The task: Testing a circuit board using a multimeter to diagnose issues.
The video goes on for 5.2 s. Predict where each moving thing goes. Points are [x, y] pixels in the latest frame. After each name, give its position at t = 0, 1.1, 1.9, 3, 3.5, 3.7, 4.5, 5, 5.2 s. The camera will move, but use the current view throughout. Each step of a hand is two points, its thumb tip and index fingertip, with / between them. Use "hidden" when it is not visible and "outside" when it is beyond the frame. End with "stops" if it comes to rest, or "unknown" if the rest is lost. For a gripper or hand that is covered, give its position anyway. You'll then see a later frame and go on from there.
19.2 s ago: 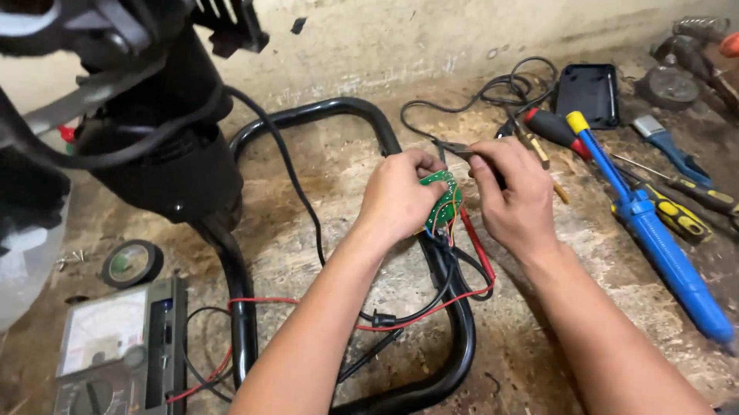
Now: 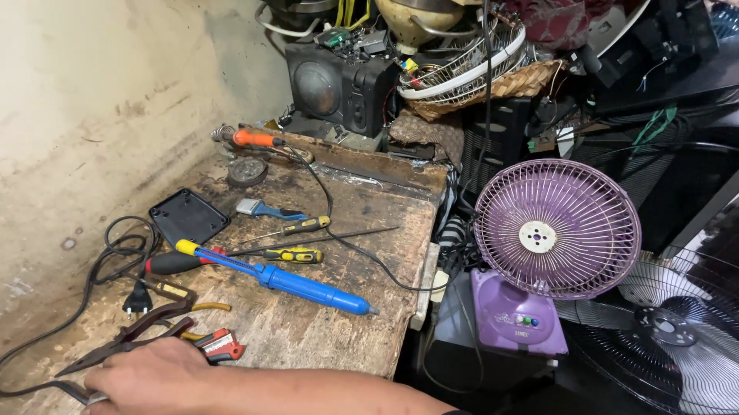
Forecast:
right hand: [84, 409]/[103, 392] [125, 387]/[141, 390] outside outside outside outside outside outside outside

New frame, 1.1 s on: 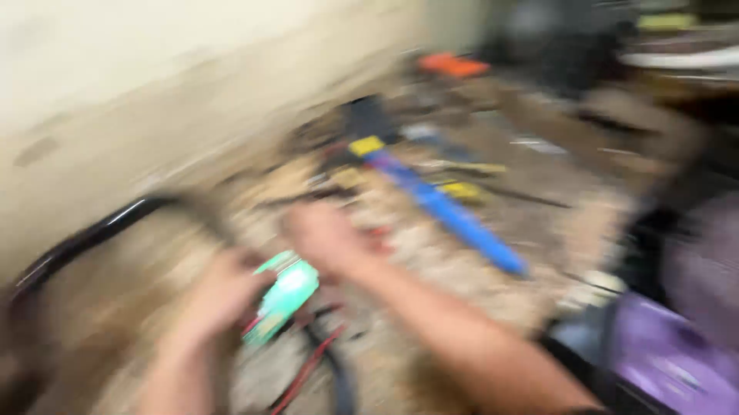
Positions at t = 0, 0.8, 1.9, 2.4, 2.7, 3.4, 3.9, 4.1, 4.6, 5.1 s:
green circuit board with wires: [283, 296] [267, 300] stops
left hand: [290, 277]/[283, 267] [274, 272]/[271, 267] [269, 273]/[269, 268] [268, 272]/[267, 266] [273, 272]/[270, 265] [272, 274]/[269, 267] [270, 275]/[269, 268] [271, 274]/[270, 268] [270, 276]/[268, 269] [265, 278]/[263, 271]
right hand: [295, 235]/[302, 242] [267, 247]/[263, 245] [264, 254]/[270, 254] [261, 251]/[266, 250] [261, 253]/[264, 251] [263, 254]/[267, 252] [264, 254]/[270, 252] [265, 256]/[270, 253] [269, 259]/[275, 256] [264, 257]/[267, 254]

